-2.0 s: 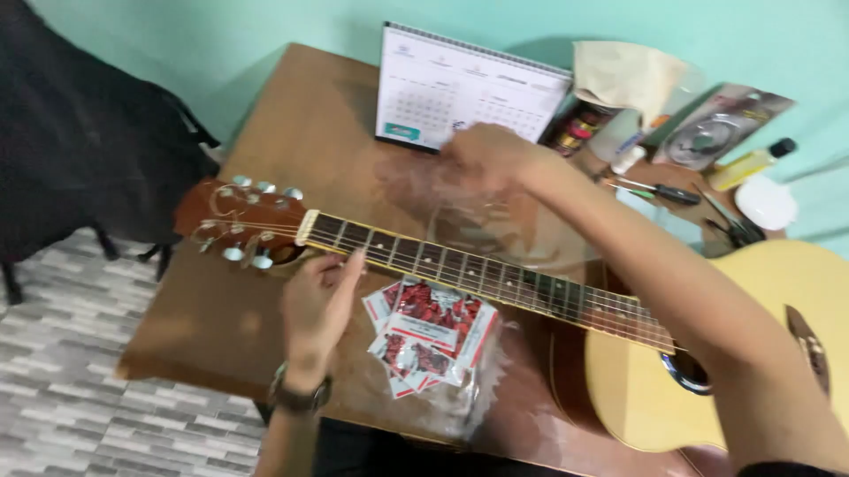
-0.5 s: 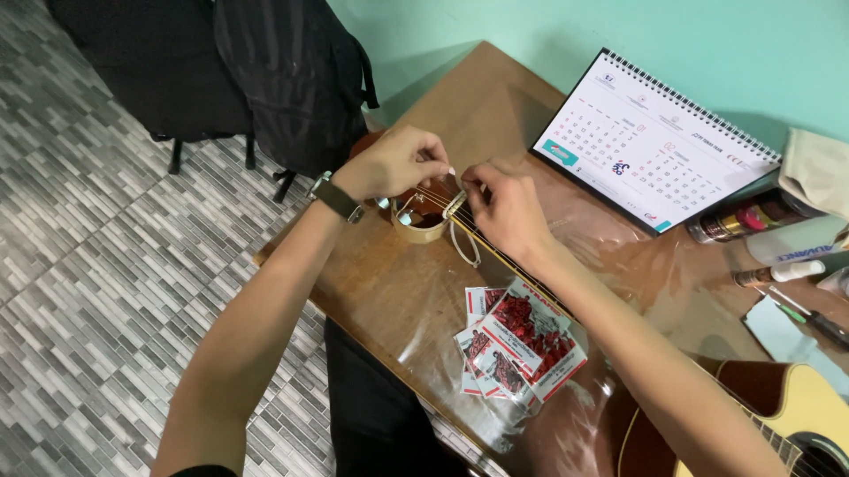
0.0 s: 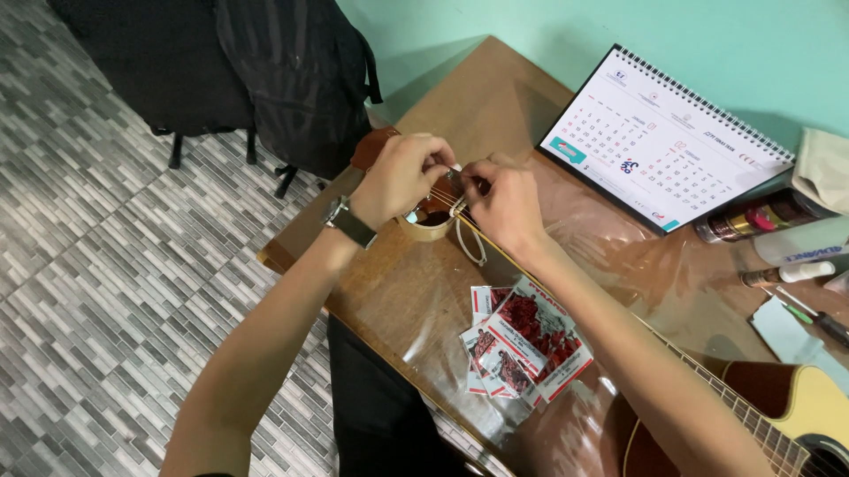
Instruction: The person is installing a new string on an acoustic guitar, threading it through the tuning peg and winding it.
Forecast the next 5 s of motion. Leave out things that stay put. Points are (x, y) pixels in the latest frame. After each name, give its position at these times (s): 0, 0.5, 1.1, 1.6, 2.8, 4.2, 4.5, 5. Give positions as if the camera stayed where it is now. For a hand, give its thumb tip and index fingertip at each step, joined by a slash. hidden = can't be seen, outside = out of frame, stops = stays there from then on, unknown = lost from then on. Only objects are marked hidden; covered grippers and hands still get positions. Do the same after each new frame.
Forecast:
left hand: (445, 171)/(452, 167) (440, 173)/(444, 170) (439, 174)/(440, 175) (436, 172)/(437, 177) (441, 171)/(441, 170) stops
right hand: (466, 182)/(462, 179) (462, 184)/(458, 178) (455, 176)/(451, 170) (456, 177)/(453, 170) (457, 172)/(452, 169) (449, 173)/(452, 158) (456, 172)/(450, 163) (461, 171)/(458, 165)

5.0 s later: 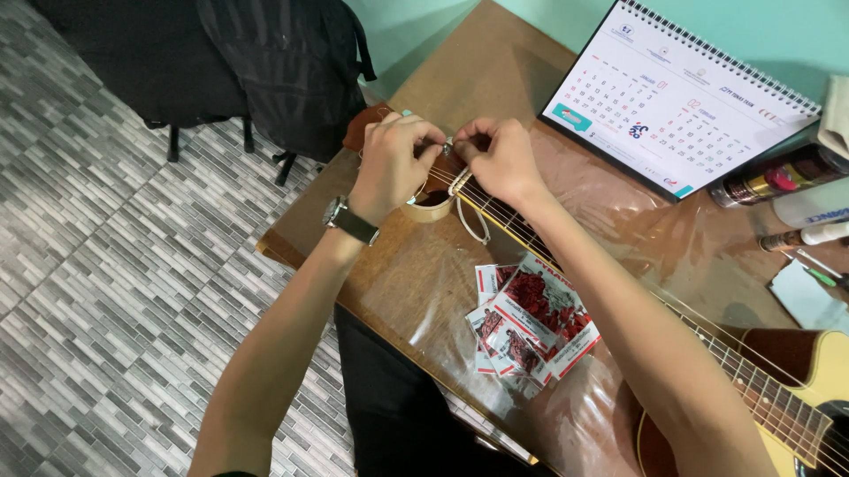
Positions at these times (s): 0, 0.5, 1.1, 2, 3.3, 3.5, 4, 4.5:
thin metal guitar string: (670, 295) (667, 299) (667, 289) (663, 297) (687, 312) (672, 301) (711, 335) (668, 300)
left hand: (437, 150)/(442, 146) (444, 145)/(441, 142) (445, 138)/(449, 128) (435, 149)/(441, 144) (446, 140)/(447, 139) (447, 141)/(451, 131) (456, 137)/(462, 129) (448, 136)/(449, 138)

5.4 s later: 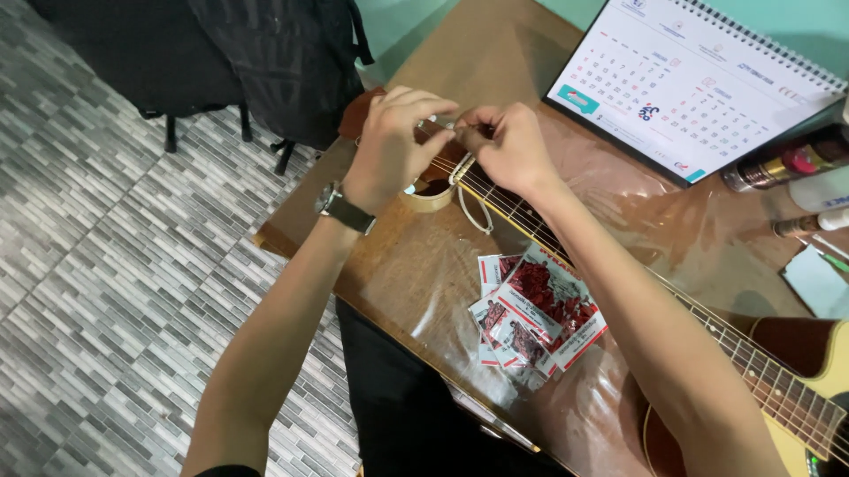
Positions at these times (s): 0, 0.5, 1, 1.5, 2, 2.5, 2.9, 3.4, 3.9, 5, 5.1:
thin metal guitar string: (674, 289) (674, 289) (669, 285) (666, 284) (664, 280) (663, 280) (663, 271) (664, 266) (661, 276) (648, 271) (647, 270)
left hand: (454, 135)/(455, 110) (442, 125)/(443, 125) (436, 127)/(441, 128) (437, 127)/(441, 129) (438, 132)/(443, 129) (448, 128)/(443, 126) (444, 127)/(441, 129) (440, 131)/(439, 138) (442, 114)/(440, 119) (428, 130)/(434, 130) (428, 131)/(435, 132)
right hand: (463, 131)/(452, 139) (458, 130)/(452, 139) (459, 132)/(454, 135) (461, 134)/(453, 135) (460, 133)/(449, 136) (452, 127)/(452, 133) (460, 124)/(447, 122) (467, 136)/(459, 134) (457, 127)/(447, 132) (461, 134)/(457, 138) (460, 134)/(455, 138)

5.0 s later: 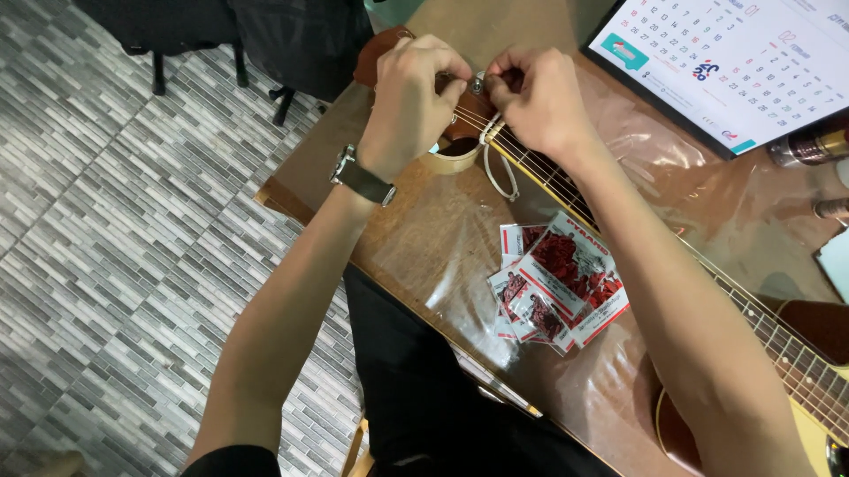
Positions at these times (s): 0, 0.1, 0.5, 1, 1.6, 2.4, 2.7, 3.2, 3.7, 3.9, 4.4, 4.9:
thin metal guitar string: (696, 253) (695, 253) (692, 250) (695, 245) (700, 246) (714, 266) stops
left hand: (459, 78)/(467, 78) (459, 79)/(468, 80) (466, 84)/(470, 82) (471, 78)/(467, 87) (481, 80)/(471, 89) (505, 99)/(494, 71) (492, 86)/(478, 54) (492, 91)/(478, 70) (495, 86)/(473, 64) (502, 88)/(484, 73) (499, 93)/(469, 81) (520, 92)/(497, 55)
right hand: (496, 85)/(491, 90) (494, 85)/(489, 90) (497, 84)/(489, 91) (493, 82)/(486, 80) (504, 63)/(504, 69) (536, 60)/(527, 63) stops

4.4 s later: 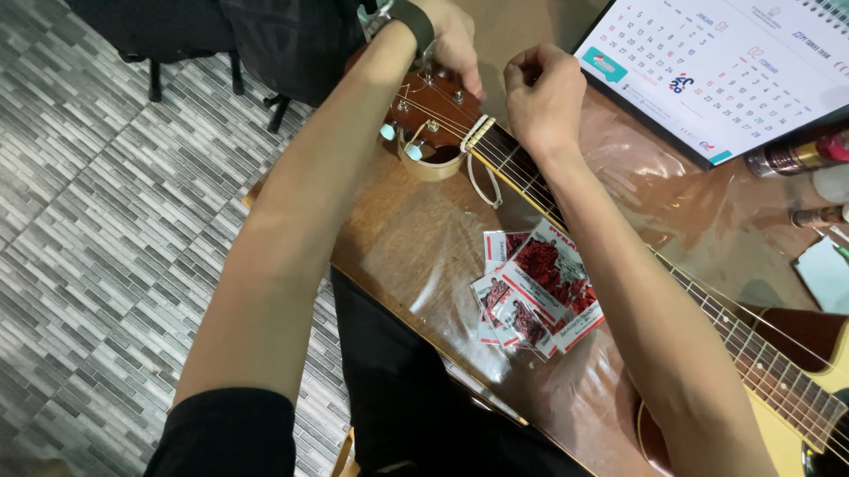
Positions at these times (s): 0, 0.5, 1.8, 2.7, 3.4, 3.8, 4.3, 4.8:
thin metal guitar string: (692, 276) (693, 276) (672, 255) (666, 255) (669, 242) (667, 245) (670, 254) (757, 335)
left hand: (484, 102)/(455, 90) (505, 102)/(483, 66) (461, 82)/(458, 92) (464, 82)/(465, 84) (459, 76)/(461, 91) (463, 85)/(445, 94) (465, 90)/(459, 99) (444, 85)/(461, 89)
right hand: (519, 73)/(507, 75) (518, 71)/(509, 76) (476, 91)/(472, 90) (485, 96)/(479, 96) (475, 89)/(469, 88) (475, 104)/(471, 102) (483, 106)/(478, 110) (475, 113)/(470, 107)

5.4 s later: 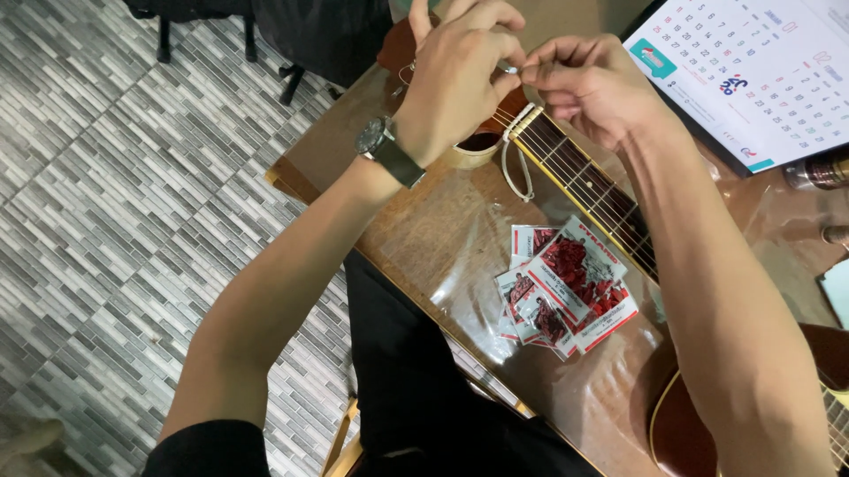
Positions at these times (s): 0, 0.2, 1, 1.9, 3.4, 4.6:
thin metal guitar string: (823, 382) (832, 388) (744, 286) (770, 318) (722, 281) (709, 261)
left hand: (523, 73)/(515, 75) (532, 70)/(521, 82) (512, 73)/(506, 80) (489, 71)/(501, 81) (494, 71)/(500, 72) (494, 59)/(500, 78)
right hand: (523, 84)/(523, 76) (536, 82)/(540, 82) (543, 80)/(533, 77) (521, 85)/(520, 93) (525, 78)/(519, 81) (529, 89)/(510, 77)

